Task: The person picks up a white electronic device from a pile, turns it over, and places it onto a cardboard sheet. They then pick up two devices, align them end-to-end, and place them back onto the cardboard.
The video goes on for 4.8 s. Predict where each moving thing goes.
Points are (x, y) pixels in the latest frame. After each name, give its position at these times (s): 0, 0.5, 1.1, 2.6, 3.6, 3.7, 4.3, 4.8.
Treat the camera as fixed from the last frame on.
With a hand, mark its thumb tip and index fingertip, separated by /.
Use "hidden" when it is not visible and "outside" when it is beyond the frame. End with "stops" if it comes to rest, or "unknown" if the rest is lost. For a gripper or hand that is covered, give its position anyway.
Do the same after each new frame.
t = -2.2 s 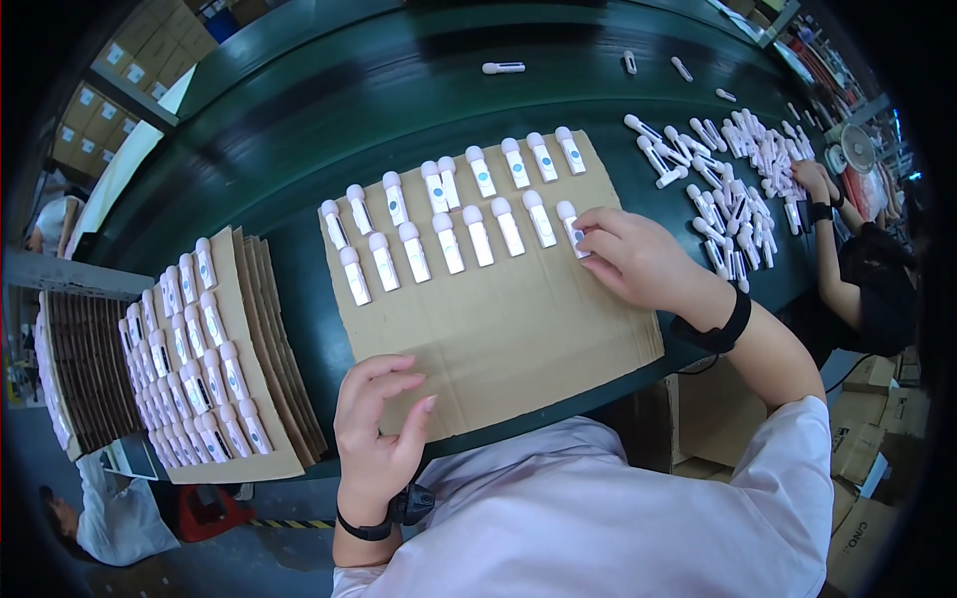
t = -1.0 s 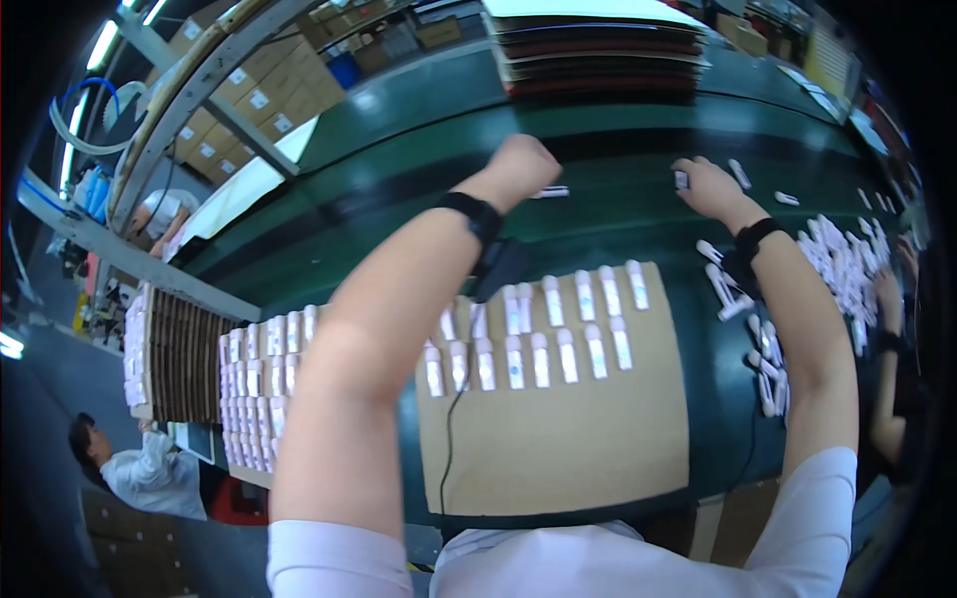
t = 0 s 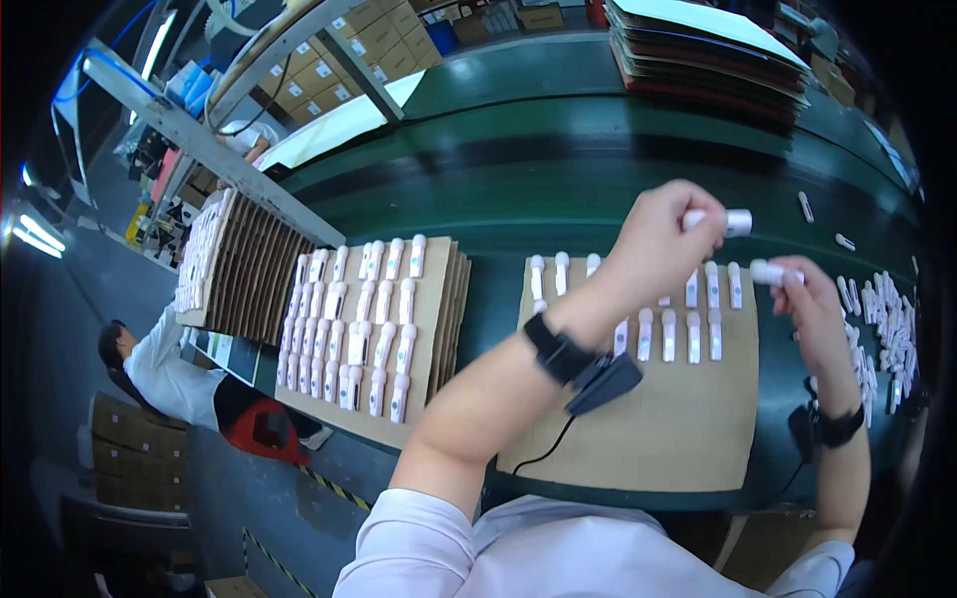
white wand massager: (718, 223) (568, 440) (566, 444) (589, 441) (561, 427) (555, 419) (531, 370) (545, 348)
white wand massager: (776, 274) (656, 450) (638, 446) (605, 448) (591, 443) (595, 443) (624, 434) (666, 410)
left hand: (719, 223)/(719, 218) (566, 450)/(570, 425) (559, 459)/(561, 432) (582, 457)/(590, 426) (559, 430)/(566, 416) (552, 423)/(559, 409) (527, 399)/(526, 394) (536, 385)/(539, 372)
right hand: (787, 275)/(773, 269) (658, 457)/(661, 430) (630, 464)/(635, 439) (594, 467)/(603, 439) (593, 453)/(596, 439) (598, 452)/(600, 439) (637, 453)/(639, 435) (682, 430)/(686, 411)

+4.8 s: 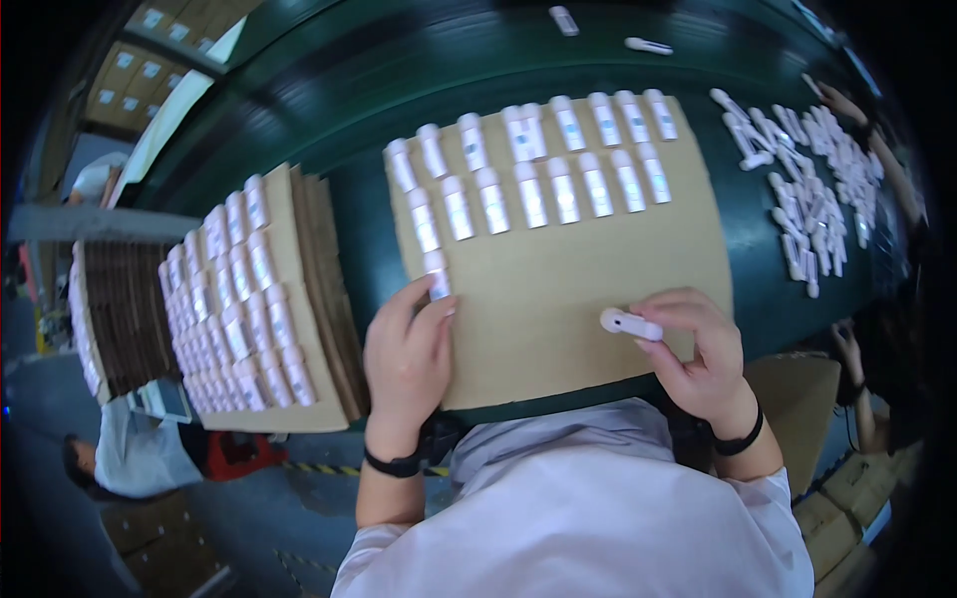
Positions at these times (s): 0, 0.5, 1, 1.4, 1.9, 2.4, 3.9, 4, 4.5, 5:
white wand massager: (631, 324) (678, 181) (665, 168) stops
white wand massager: (564, 21) (564, 21) (564, 21) (564, 21) (468, 39) (456, 31) (486, 421) stops
white wand massager: (649, 46) (649, 46) (649, 46) (649, 46) (553, 44) (533, 27) (570, 412) (570, 412) (564, 409) (547, 402)
left hand: (445, 321)/(443, 306) (415, 341)/(406, 317) (448, 408)/(436, 378) (487, 179)/(479, 173) (455, 36)/(467, 28) (435, 39)/(438, 27) (490, 425)/(479, 398) (490, 424)/(480, 397) (492, 419)/(483, 393) (492, 418)/(482, 401)
right hand: (650, 332)/(653, 313) (694, 208)/(696, 196) (675, 202)/(674, 188) (672, 111)/(665, 92) (565, 60)/(558, 44) (555, 42)/(547, 32) (575, 404)/(577, 378) (574, 403)/(576, 379) (579, 402)/(579, 383) (576, 384)/(563, 369)

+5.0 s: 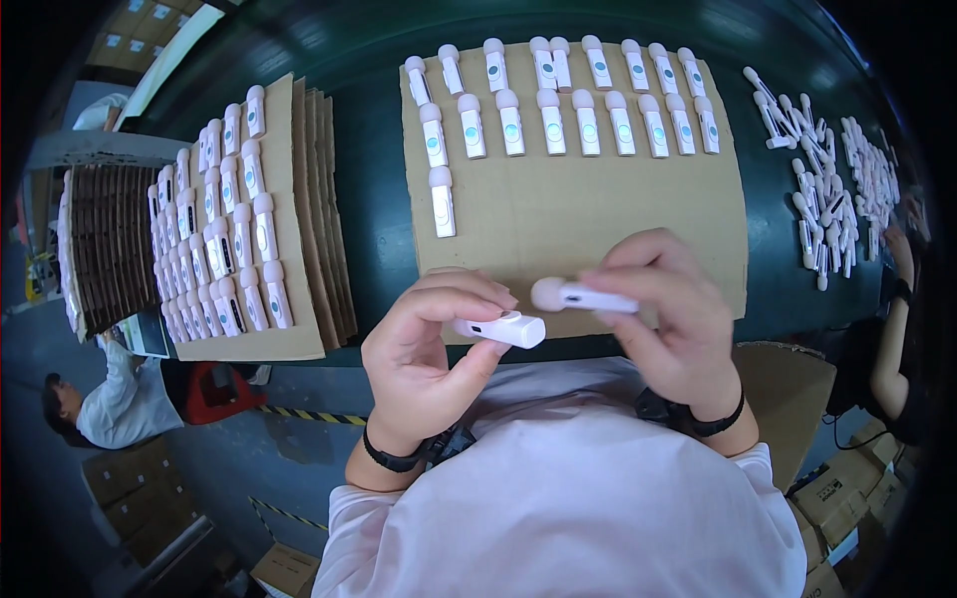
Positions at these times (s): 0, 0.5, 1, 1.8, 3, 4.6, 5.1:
white wand massager: (499, 327) (516, 301) (476, 210) (480, 182) stops
white wand massager: (585, 298) (547, 301) (520, 197) (523, 178) stops
white wand massager: hidden hidden hidden hidden (802, 206) (606, 325) (603, 325)
left hand: (503, 336)/(497, 310) (511, 312)/(515, 281) (486, 256)/(487, 233) (485, 239)/(492, 218) (479, 257)/(483, 236) (582, 338)/(586, 296) (579, 342)/(585, 301)
right hand: (601, 308)/(593, 282) (549, 315)/(544, 282) (554, 240)/(546, 220) (547, 239)/(536, 215) (809, 224)/(813, 216) (618, 335)/(622, 297) (617, 333)/(618, 298)

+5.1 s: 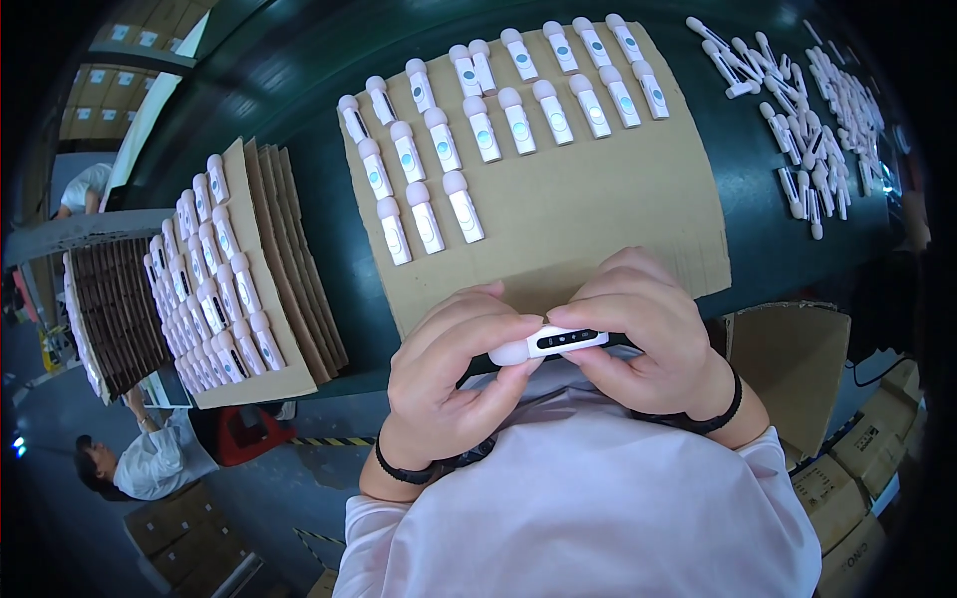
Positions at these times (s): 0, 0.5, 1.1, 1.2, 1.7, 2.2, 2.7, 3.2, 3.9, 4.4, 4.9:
white wand massager: (547, 342) (546, 337) (503, 229) (501, 212) (511, 192) stops
white wand massager: hidden hidden hidden hidden hidden (778, 167) (775, 172) (575, 321) (560, 327) (556, 333) (563, 326)
left hand: (532, 359)/(527, 320) (536, 342)/(528, 308) (415, 299)/(403, 277) (405, 289)/(389, 265) (411, 267)/(375, 225) (400, 263)/(369, 226) (382, 276)/(358, 248) (544, 341)/(543, 294) (550, 345)/(542, 307) (545, 340)/(543, 311) (555, 336)/(546, 303)
right hand: (572, 343)/(557, 313) (554, 343)/(545, 324) (528, 247)/(508, 226) (530, 235)/(512, 218) (541, 242)/(527, 225) (679, 185)/(674, 156) (772, 182)/(780, 171) (597, 343)/(582, 294) (577, 336)/(573, 302) (580, 335)/(570, 308) (577, 340)/(572, 314)

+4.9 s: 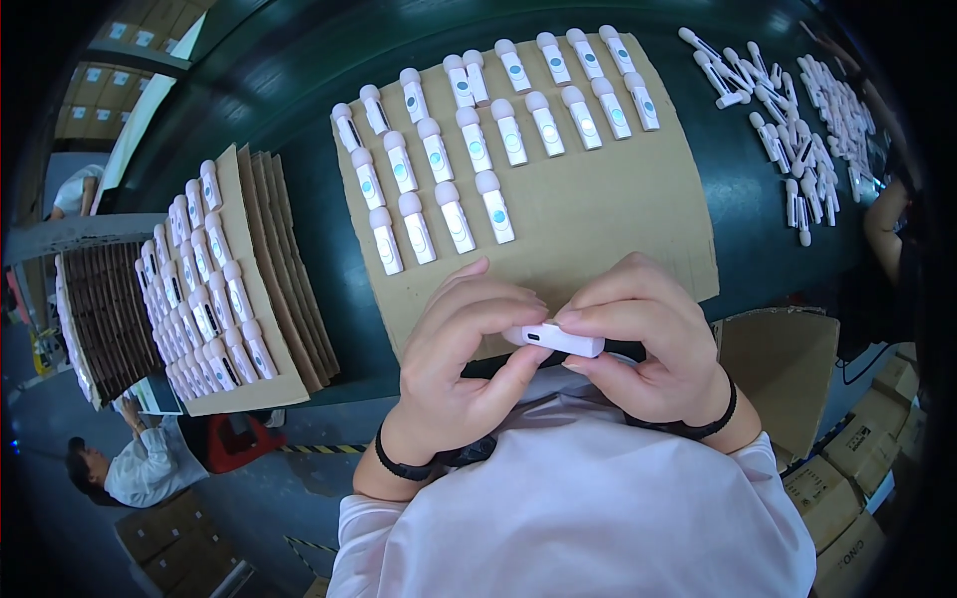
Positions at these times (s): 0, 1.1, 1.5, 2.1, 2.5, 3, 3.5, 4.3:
white wand massager: (555, 338) (535, 211) (539, 188) (532, 195) stops
white wand massager: (792, 202) (792, 202) (792, 202) (790, 195) (709, 194) (598, 365) (581, 384) (568, 396)
left hand: (546, 346)/(537, 314) (370, 281)/(349, 248) (383, 274)/(364, 241) (365, 277)/(349, 250) (433, 314)/(407, 268) (553, 373)/(558, 342) (551, 385)/(552, 352) (544, 388)/(546, 361)
right hand: (568, 351)/(563, 325) (562, 259)/(550, 236) (577, 237)/(565, 206) (790, 207)/(799, 199) (716, 227)/(713, 209) (606, 363)/(586, 335) (591, 379)/(588, 348) (586, 386)/(581, 372)

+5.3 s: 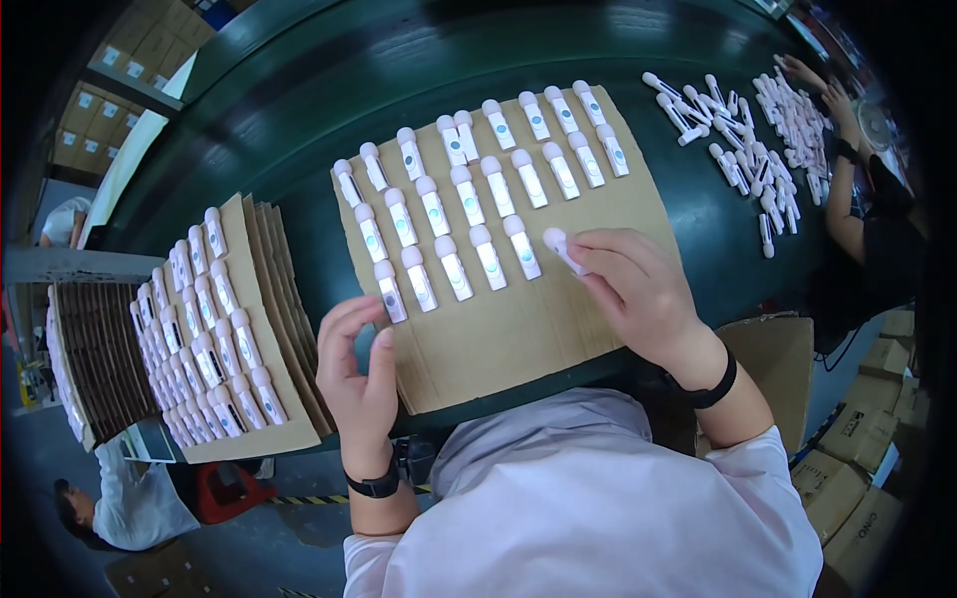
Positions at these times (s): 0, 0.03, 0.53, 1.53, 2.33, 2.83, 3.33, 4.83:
white wand massager: (766, 236) (766, 236) (766, 236) (728, 227) (547, 361) (558, 354) (545, 360) (584, 225)
left hand: (388, 335)/(375, 311) (386, 333)/(372, 307) (375, 317)/(353, 286) (361, 340)/(341, 309) (536, 381)/(528, 348) (541, 371)/(539, 348) (542, 365)/(540, 340) (539, 370)/(538, 334)
right hand: (584, 283)/(575, 262) (585, 281)/(577, 261) (581, 281)/(573, 265) (737, 246)/(739, 237) (583, 367)/(586, 349) (568, 351)/(548, 321) (559, 352)/(548, 322) (729, 192)/(732, 174)

